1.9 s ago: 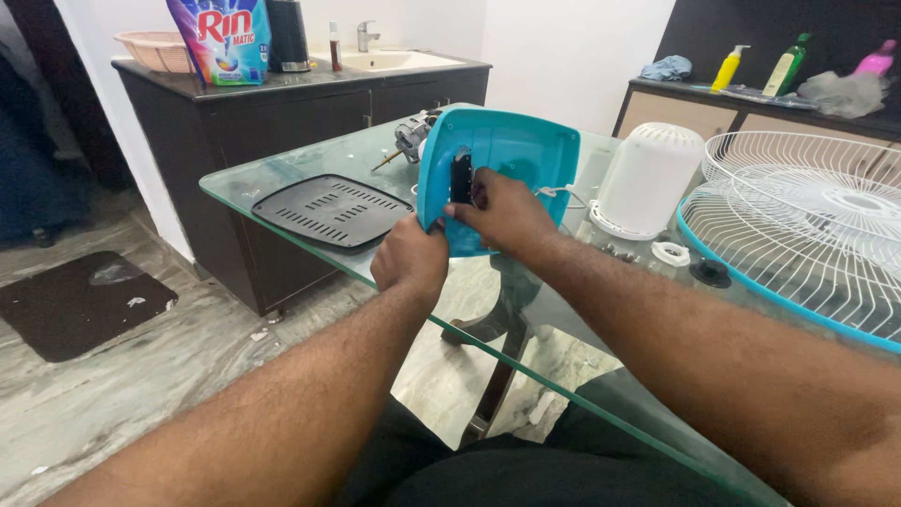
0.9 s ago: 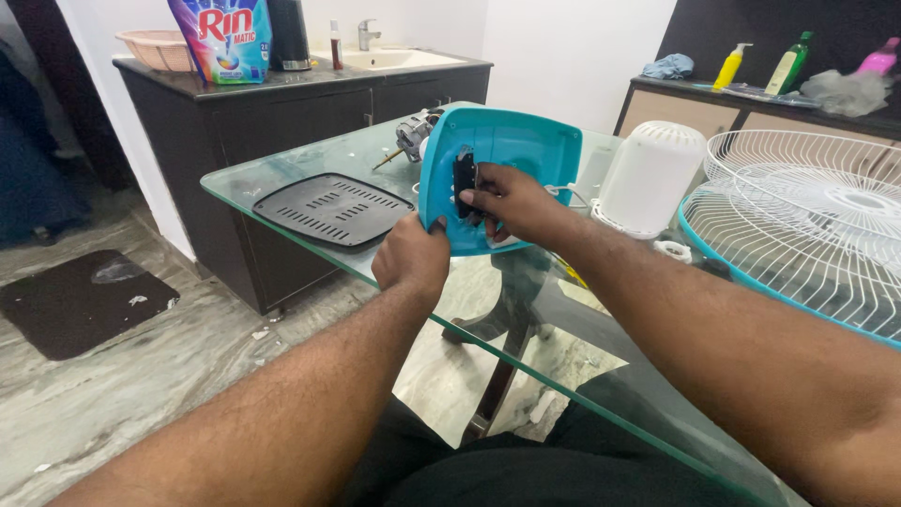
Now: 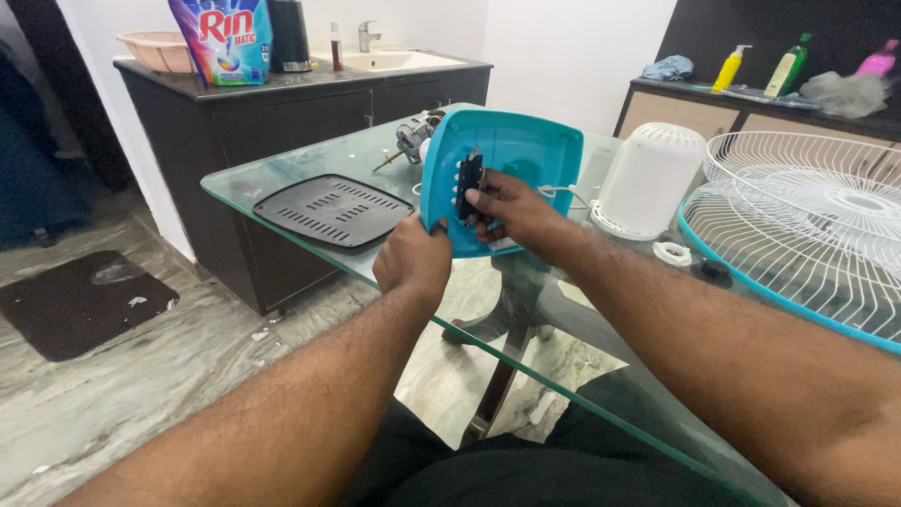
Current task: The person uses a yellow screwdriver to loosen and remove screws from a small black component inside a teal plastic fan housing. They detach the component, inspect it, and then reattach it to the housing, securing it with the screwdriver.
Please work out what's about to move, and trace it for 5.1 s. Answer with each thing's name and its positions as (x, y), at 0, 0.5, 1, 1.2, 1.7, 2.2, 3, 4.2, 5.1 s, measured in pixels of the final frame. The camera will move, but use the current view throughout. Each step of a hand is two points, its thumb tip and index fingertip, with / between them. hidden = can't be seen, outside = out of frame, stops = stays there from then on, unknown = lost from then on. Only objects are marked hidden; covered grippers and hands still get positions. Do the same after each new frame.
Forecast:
teal plastic fan base housing: (501, 180) (502, 180) (500, 181) (499, 178) (501, 176) (501, 171) (519, 145) stops
black switch block with white push buttons: (469, 187) (471, 188) (475, 189) (502, 185) (537, 209) (525, 234) (519, 239) (502, 238) (502, 237)
left hand: (443, 222)/(432, 237) (445, 222)/(433, 217) (446, 225)/(436, 208) (446, 219)/(437, 211) (453, 207)/(441, 218) (454, 207)/(426, 218) (485, 216)/(485, 241) (491, 235)/(485, 227) (494, 234)/(490, 230)
right hand: (469, 190)/(464, 196) (469, 193)/(461, 194) (471, 198)/(478, 205) (496, 193)/(496, 201) (545, 203)/(539, 207) (525, 240)/(526, 222) (521, 248)/(521, 224) (530, 240)/(520, 232) (531, 238)/(520, 232)

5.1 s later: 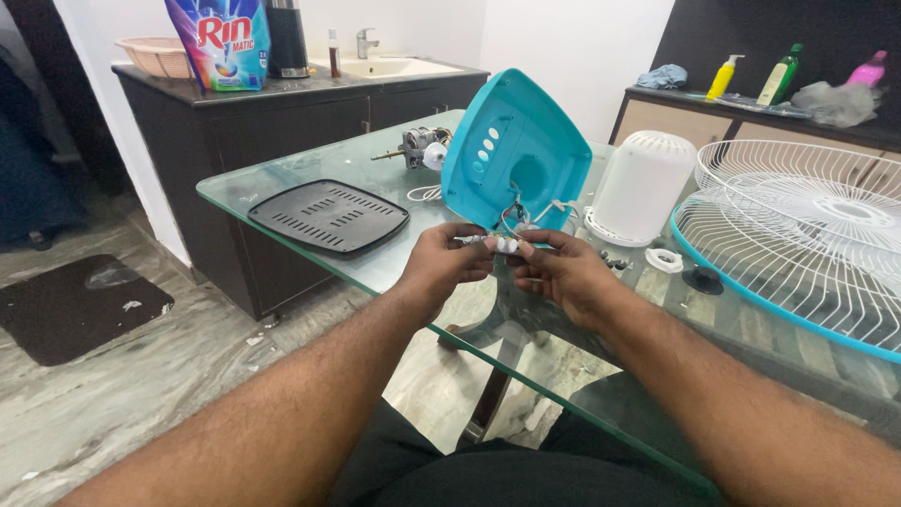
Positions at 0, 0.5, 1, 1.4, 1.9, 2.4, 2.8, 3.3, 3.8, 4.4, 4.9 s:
left hand: (491, 242)/(487, 238) (490, 242)/(482, 233) (490, 244)/(478, 231) (498, 253)/(485, 235) (500, 256)/(486, 235) (504, 255)/(493, 236) (493, 246)/(484, 232) (505, 254)/(481, 235) (501, 251)/(480, 230) (501, 252)/(478, 232) (477, 236)/(488, 237)
right hand: (528, 246)/(517, 240) (525, 248)/(522, 244) (528, 251)/(519, 238) (518, 252)/(518, 237) (517, 254)/(519, 233) (516, 250)/(517, 230) (515, 261)/(516, 225) (514, 255)/(519, 235) (514, 259)/(517, 230) (520, 247)/(518, 235) (519, 247)/(516, 235)

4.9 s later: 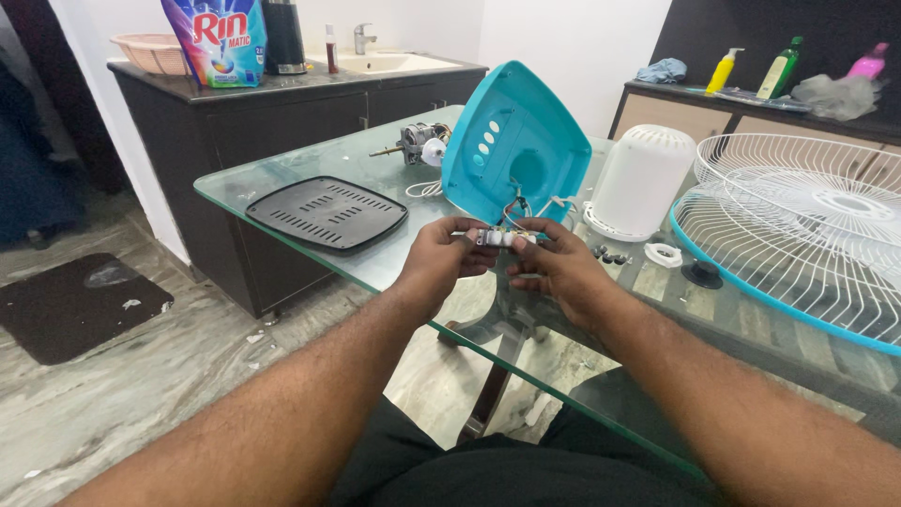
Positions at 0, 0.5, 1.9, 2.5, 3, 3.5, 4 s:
right hand: (518, 241)/(515, 230) (519, 240)/(514, 228) (517, 231)/(527, 222) (518, 233)/(533, 217) (530, 226)/(527, 221) (533, 219)/(528, 221) (518, 260)/(511, 217)

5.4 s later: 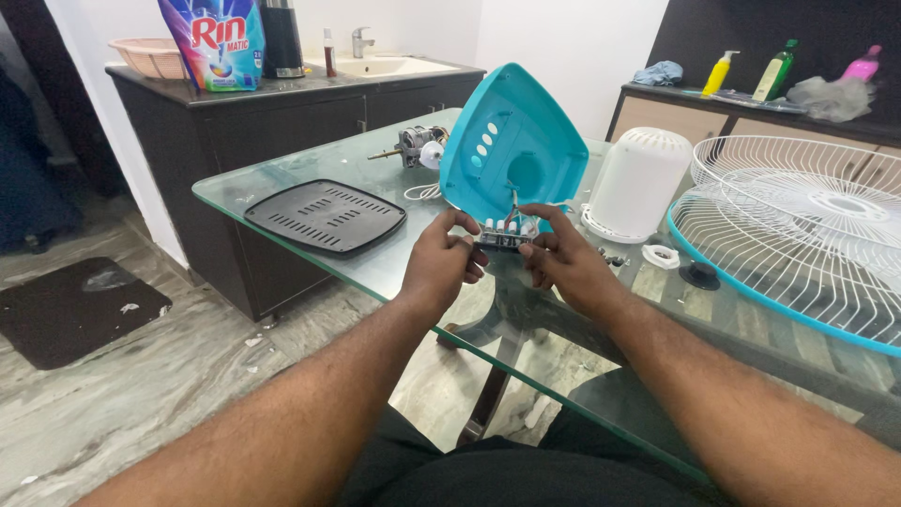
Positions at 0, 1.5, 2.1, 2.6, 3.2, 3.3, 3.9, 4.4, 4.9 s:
left hand: (470, 237)/(477, 228) (477, 246)/(492, 222) (469, 244)/(492, 216) (463, 250)/(487, 215) (473, 242)/(493, 221) (474, 242)/(496, 221) (475, 244)/(495, 227) (477, 244)/(495, 213) (505, 245)/(502, 221)
right hand: (525, 250)/(522, 214) (548, 226)/(546, 231) (542, 229)/(526, 215) (537, 234)/(522, 225) (528, 241)/(514, 225) (526, 243)/(512, 226) (527, 248)/(533, 224) (532, 243)/(526, 224) (542, 229)/(531, 223)

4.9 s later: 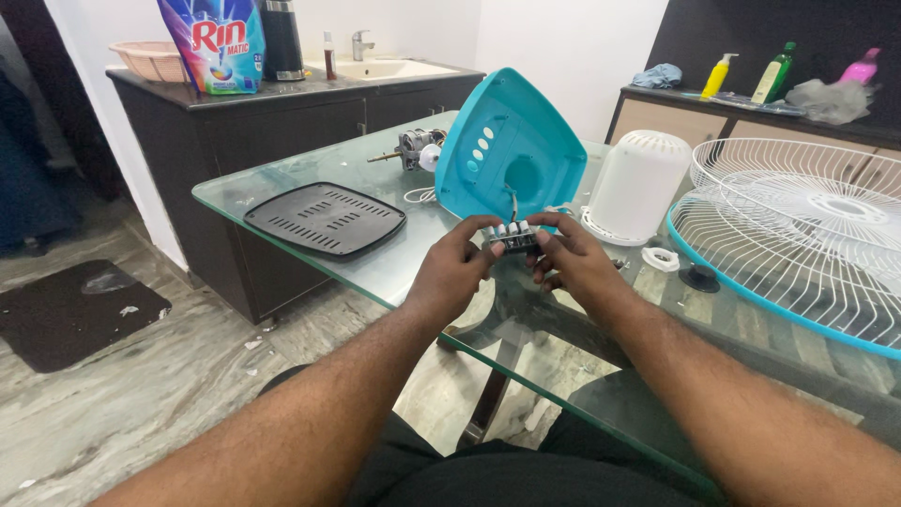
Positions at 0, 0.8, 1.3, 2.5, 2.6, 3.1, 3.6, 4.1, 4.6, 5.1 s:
right hand: (540, 232)/(529, 226) (514, 264)/(513, 226) (518, 260)/(519, 233) (530, 247)/(525, 238) (530, 246)/(525, 237) (530, 251)/(541, 253) (539, 237)/(530, 231) (534, 241)/(523, 238) (527, 243)/(524, 230) (536, 244)/(528, 243)

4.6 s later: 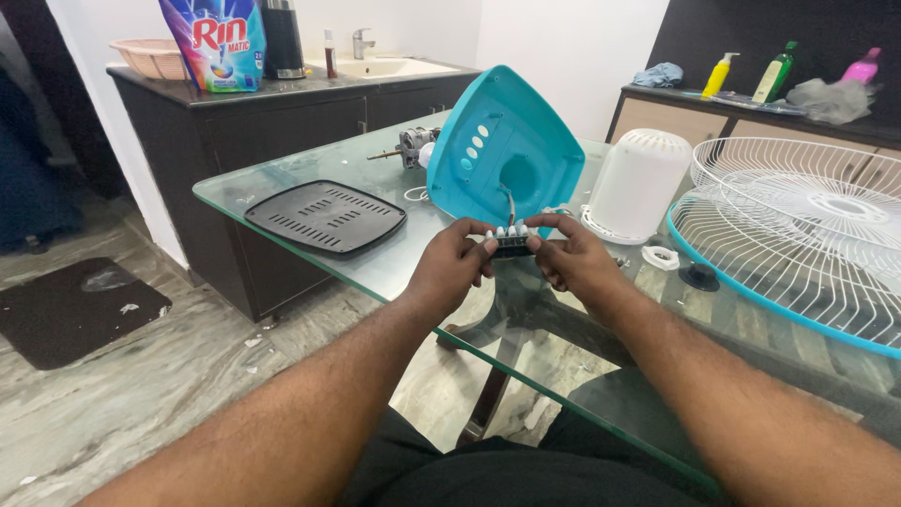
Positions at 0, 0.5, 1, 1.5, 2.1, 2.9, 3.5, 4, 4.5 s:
left hand: (495, 243)/(494, 236) (496, 249)/(496, 222) (511, 266)/(507, 236) (509, 260)/(505, 235) (506, 259)/(494, 242) (508, 258)/(511, 236) (505, 259)/(509, 240) (507, 266)/(506, 240) (500, 250)/(498, 235)
right hand: (528, 241)/(524, 227) (537, 242)/(528, 241) (522, 259)/(514, 230) (522, 258)/(518, 235) (519, 262)/(521, 231) (528, 259)/(535, 249) (524, 258)/(522, 240) (525, 259)/(520, 242) (534, 235)/(523, 238)

